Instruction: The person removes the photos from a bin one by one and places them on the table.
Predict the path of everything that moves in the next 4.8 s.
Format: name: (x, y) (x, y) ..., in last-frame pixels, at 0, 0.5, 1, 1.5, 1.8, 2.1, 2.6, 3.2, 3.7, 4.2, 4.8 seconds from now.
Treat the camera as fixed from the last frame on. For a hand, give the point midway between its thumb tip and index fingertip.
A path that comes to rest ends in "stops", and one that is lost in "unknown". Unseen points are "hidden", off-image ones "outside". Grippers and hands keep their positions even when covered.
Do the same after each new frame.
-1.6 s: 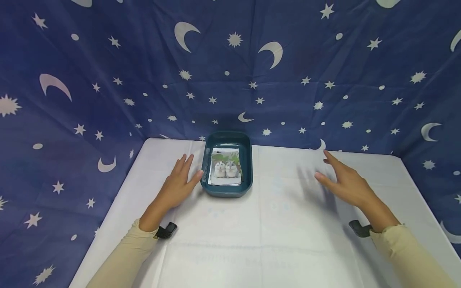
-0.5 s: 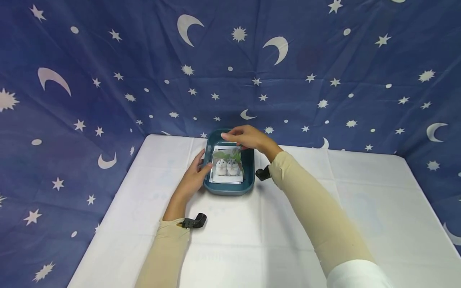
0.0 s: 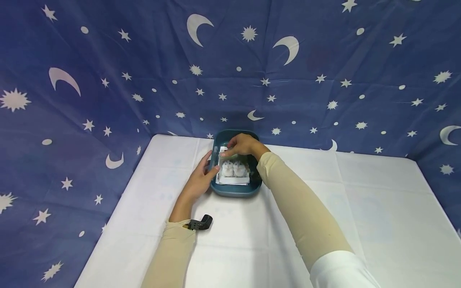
photo of two white hamsters: (234, 168) (234, 173) (234, 174) (233, 175) (233, 174) (232, 173) (238, 170) (268, 161) (288, 158) (282, 161) (280, 163)
right hand: (224, 152) (228, 159) (229, 160) (228, 161) (227, 162) (225, 161) (240, 156) (273, 146) (292, 144) (286, 147) (285, 149)

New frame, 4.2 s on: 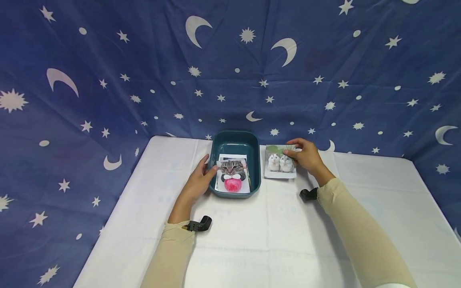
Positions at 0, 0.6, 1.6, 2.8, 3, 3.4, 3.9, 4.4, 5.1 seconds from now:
photo of tabby cat with pink ball: (232, 175) (232, 175) (232, 175) (232, 176) (232, 177) (232, 177) (233, 175) (232, 173) (279, 155)
right hand: (284, 147) (283, 150) (255, 137) (222, 163) (224, 164) (224, 165) (225, 160) (229, 162) (283, 143)

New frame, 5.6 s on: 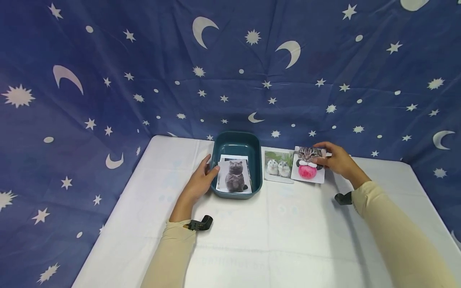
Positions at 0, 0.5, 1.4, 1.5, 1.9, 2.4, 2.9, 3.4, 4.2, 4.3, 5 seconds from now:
photo of gray cat: (235, 176) (235, 176) (235, 176) (235, 176) (235, 176) (234, 176) (236, 175) (236, 176) (256, 158) (270, 159) (346, 173)
right hand: (312, 154) (312, 160) (269, 144) (257, 144) (223, 153) (224, 164) (229, 163) (230, 162) (259, 142) (272, 144) (346, 155)

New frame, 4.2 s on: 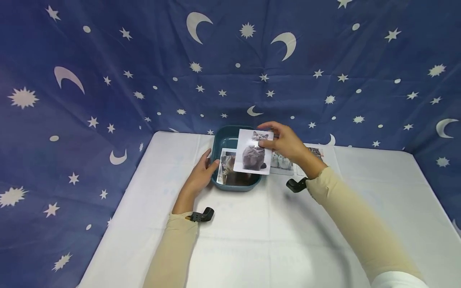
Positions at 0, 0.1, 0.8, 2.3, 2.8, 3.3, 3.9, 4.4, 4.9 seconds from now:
photo of gray cat: (254, 152) (266, 152) (343, 164) stops
right hand: (257, 136) (270, 137) (345, 146) (333, 137) (261, 133) (223, 144) (223, 158) (225, 158) (228, 152)

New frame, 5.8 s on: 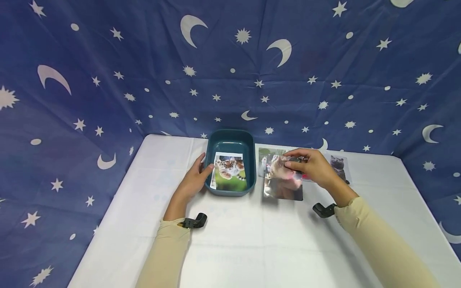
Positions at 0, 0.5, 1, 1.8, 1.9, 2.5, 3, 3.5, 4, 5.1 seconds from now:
photo of brown monkey: (284, 178) (277, 198) (276, 200) (271, 202) stops
photo of tiger on green: (230, 173) (230, 173) (230, 173) (230, 173) (230, 173) (230, 173) (230, 174) (230, 174) (230, 173) (299, 183)
right hand: (282, 162) (276, 181) (278, 184) (266, 165) (256, 159) (217, 152) (216, 161) (219, 164) (223, 165) (300, 168)

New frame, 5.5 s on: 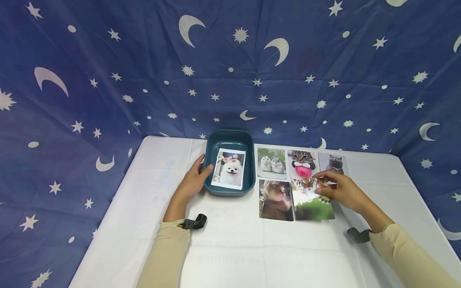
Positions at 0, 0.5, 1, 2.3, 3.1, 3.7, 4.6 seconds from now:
photo of white puppy: (230, 169) (230, 169) (230, 169) (230, 169) (228, 173) (228, 170) (248, 156)
right hand: (312, 185) (313, 190) (314, 188) (216, 148) (217, 157) (223, 155) (256, 142)

